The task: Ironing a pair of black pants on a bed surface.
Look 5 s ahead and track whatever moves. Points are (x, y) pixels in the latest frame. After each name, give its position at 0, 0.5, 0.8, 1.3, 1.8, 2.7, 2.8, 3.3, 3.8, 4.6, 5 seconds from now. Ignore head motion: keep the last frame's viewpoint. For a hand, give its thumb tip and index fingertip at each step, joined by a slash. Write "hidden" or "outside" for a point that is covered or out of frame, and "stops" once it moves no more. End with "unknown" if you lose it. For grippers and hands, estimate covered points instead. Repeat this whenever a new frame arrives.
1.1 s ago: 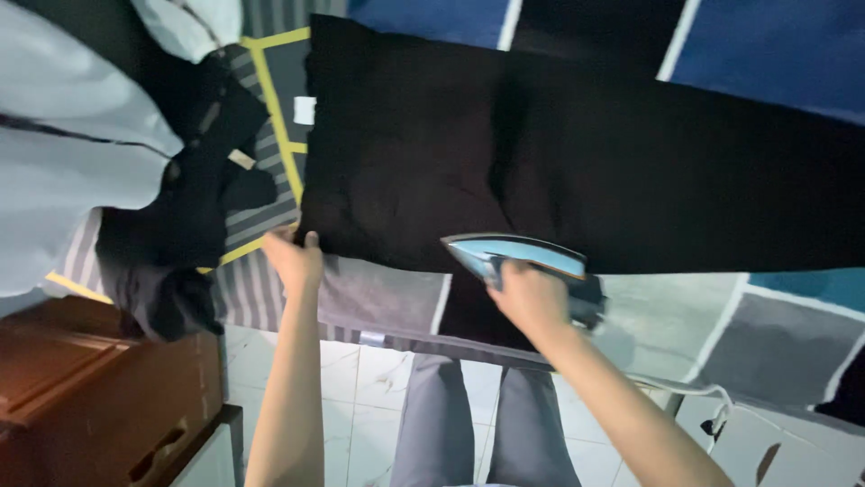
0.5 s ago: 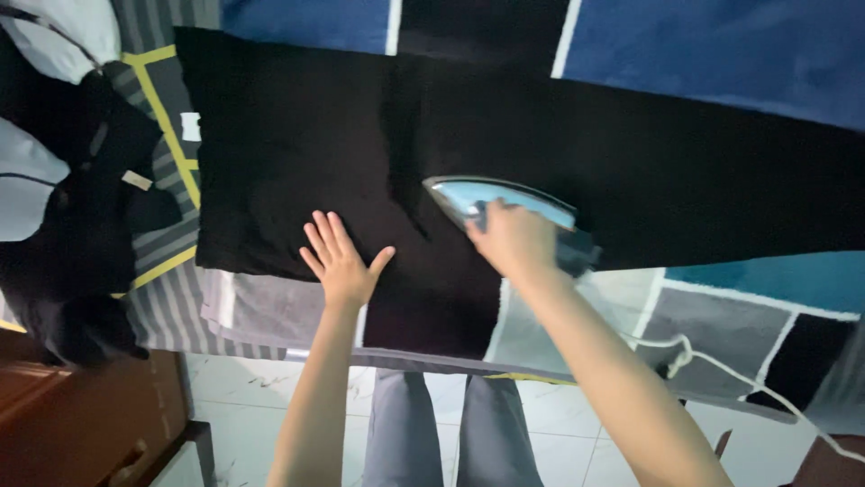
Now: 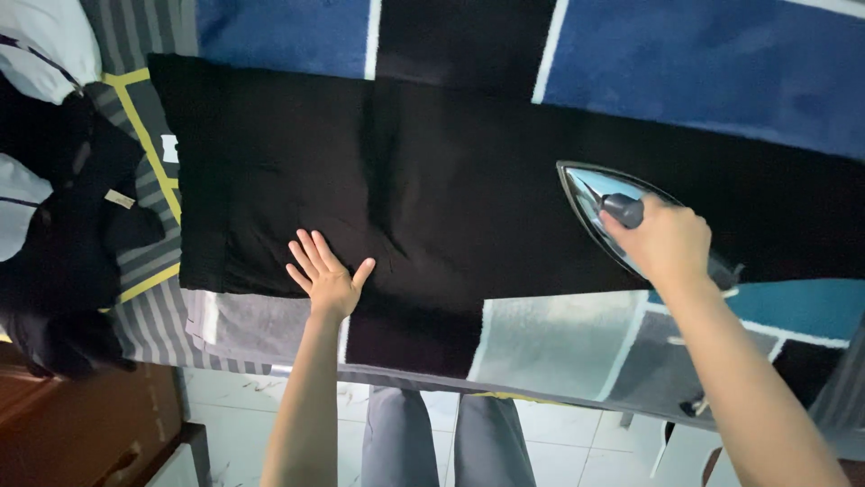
light blue and gray steam iron: (638, 223) (509, 149) (591, 165) (507, 207) (476, 194) (571, 254) (579, 267) (517, 267) (469, 285) (748, 304) (779, 306)
left hand: (374, 261)/(310, 234) (373, 263)/(309, 234) (372, 263)/(307, 236) (252, 197)/(193, 184) (197, 136)/(178, 137) (234, 251)/(196, 232) (237, 260)/(205, 244) (238, 260)/(202, 246) (239, 259)/(175, 226) (533, 311)/(510, 265) (558, 298)/(517, 254)
right hand: (598, 212)/(639, 216) (466, 147)/(498, 137) (554, 152)/(598, 147) (474, 204)/(516, 199) (437, 186)/(475, 181) (535, 247)/(571, 243) (543, 264)/(582, 257) (474, 286)/(495, 272) (432, 321)/(439, 305) (715, 288)/(754, 295) (746, 291)/(781, 297)

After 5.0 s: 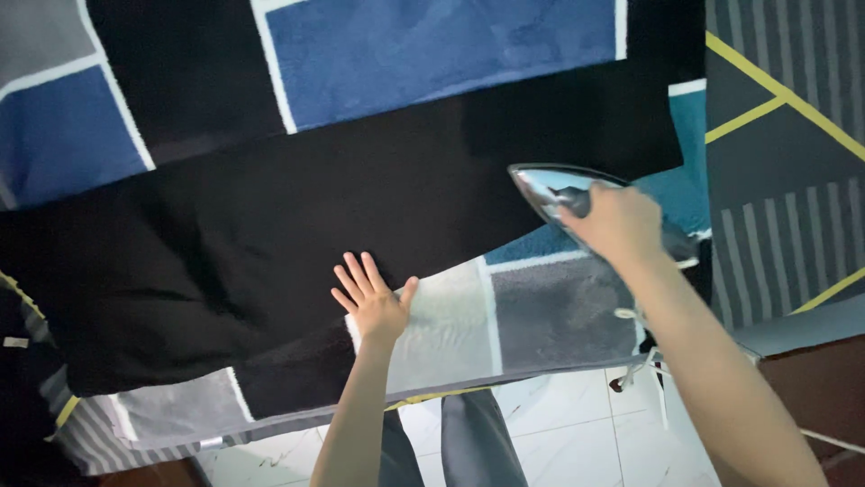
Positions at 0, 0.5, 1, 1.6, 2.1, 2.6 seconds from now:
light blue and gray steam iron: (599, 212) (636, 200) (591, 203) (583, 145) (651, 163) (819, 161)
right hand: (563, 210)/(600, 202) (590, 215)/(620, 202) (566, 197)/(600, 200) (565, 136)/(608, 138) (642, 145)/(682, 156) outside/(854, 186)

